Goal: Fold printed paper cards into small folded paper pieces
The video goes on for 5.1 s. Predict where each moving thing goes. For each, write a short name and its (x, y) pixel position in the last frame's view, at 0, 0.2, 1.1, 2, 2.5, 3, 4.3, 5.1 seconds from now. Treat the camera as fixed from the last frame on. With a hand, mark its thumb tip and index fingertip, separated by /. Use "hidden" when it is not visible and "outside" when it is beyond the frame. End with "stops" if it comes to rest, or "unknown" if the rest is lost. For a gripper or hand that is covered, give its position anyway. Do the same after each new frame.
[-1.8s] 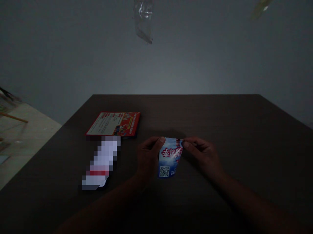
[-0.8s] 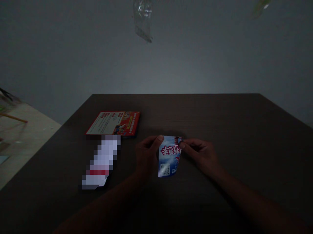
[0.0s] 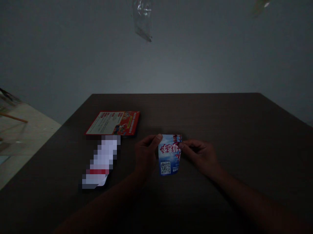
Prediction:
blue printed paper flyer with QR code: (170, 154) (169, 153) (167, 149) (168, 146) (167, 144) (169, 150) (176, 161) (178, 165)
left hand: (162, 136)/(162, 139) (162, 135)/(161, 138) (160, 133)/(160, 136) (158, 132)/(158, 136) (157, 131)/(157, 136) (162, 135)/(162, 140) (177, 147)/(177, 151) (177, 149)/(178, 152)
right hand: (180, 146)/(178, 149) (178, 149)/(173, 149) (176, 151)/(174, 157) (175, 150)/(175, 157) (173, 148)/(175, 157) (178, 145)/(176, 145) (183, 151)/(180, 148) (182, 150)/(180, 152)

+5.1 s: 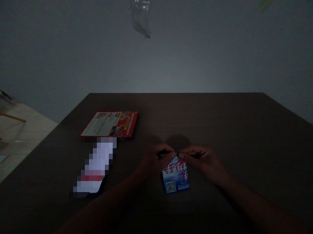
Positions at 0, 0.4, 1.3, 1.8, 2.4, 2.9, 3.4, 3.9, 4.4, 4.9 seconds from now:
blue printed paper flyer with QR code: (176, 174) (176, 172) (176, 163) (173, 160) (180, 152) (181, 153) (181, 153) (180, 153) (180, 154) (180, 158)
left hand: (175, 155)/(176, 159) (173, 152)/(173, 156) (168, 143)/(168, 147) (164, 140)/(164, 143) (165, 144)/(165, 147) (163, 148)/(170, 139) (165, 150)/(170, 139) (163, 151)/(170, 141) (165, 146)/(166, 141) (169, 150)/(170, 149)
right hand: (180, 156)/(178, 158) (180, 154)/(178, 153) (178, 156)/(178, 159) (179, 158)/(177, 160) (187, 143)/(186, 142) (187, 144)/(187, 142) (187, 143)/(186, 142) (187, 143)/(187, 142) (187, 144)/(186, 143) (181, 155)/(176, 151)

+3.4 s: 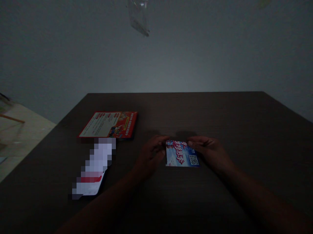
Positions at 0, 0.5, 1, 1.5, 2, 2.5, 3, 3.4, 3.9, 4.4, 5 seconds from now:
blue printed paper flyer with QR code: (181, 153) (181, 154) (181, 155) (180, 159) (180, 159) (178, 160) (178, 161) (177, 160) (176, 162) (176, 161) (180, 158)
left hand: (165, 151)/(170, 139) (163, 151)/(170, 142) (165, 146)/(166, 141) (169, 150)/(170, 149) (167, 150)/(167, 150) (168, 154)/(167, 151) (168, 166)/(167, 152) (168, 170)/(167, 155) stops
right hand: (188, 143)/(187, 142) (188, 143)/(187, 142) (187, 144)/(186, 143) (181, 155)/(176, 152) (179, 157)/(175, 154) (177, 159)/(172, 155) (177, 160)/(171, 156) (176, 160)/(170, 155) (176, 162)/(166, 156) (178, 160)/(171, 155) (194, 155)/(187, 149)

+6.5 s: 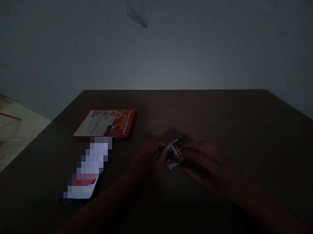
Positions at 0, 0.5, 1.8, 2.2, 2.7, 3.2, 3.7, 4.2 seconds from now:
blue printed paper flyer with QR code: (176, 152) (174, 148) (174, 142) (175, 143) (177, 140) stops
left hand: (166, 151)/(168, 150) (163, 146)/(159, 137) (163, 155)/(164, 153) (174, 169)/(176, 156) (181, 173)/(178, 151) (180, 171)/(175, 150) stops
right hand: (189, 169)/(183, 157) (181, 166)/(174, 161) (180, 154)/(178, 158) (181, 148)/(181, 153) (182, 144)/(181, 149) (182, 143)/(182, 149) stops

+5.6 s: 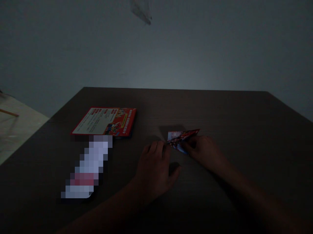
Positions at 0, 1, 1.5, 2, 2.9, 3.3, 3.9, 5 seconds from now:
left hand: (179, 165)/(172, 150) (179, 165)/(172, 152) (177, 165)/(172, 149) (176, 165)/(173, 149) (174, 165)/(171, 149) (175, 165)/(171, 147) (175, 163)/(172, 147) (171, 154)/(175, 147)
right hand: (185, 143)/(187, 149) (184, 143)/(186, 148) (187, 149)/(185, 143) (177, 154)/(172, 147) (181, 157)/(178, 153) (191, 165)/(187, 159) (191, 157)/(185, 150) (187, 156)/(181, 148)

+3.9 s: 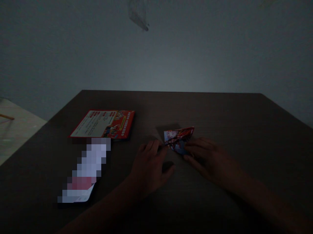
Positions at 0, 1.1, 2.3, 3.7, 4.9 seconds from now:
blue printed paper flyer with QR code: (179, 139) (180, 142) (185, 145) (189, 165) (181, 155)
left hand: (173, 165)/(170, 149) (169, 156)/(173, 149) (164, 155)/(164, 157) (169, 155)/(171, 152) (168, 165)/(169, 164)
right hand: (188, 158)/(182, 152) (185, 158)/(179, 150) (188, 151)/(191, 132) (195, 154)/(185, 151) (189, 167)/(185, 166)

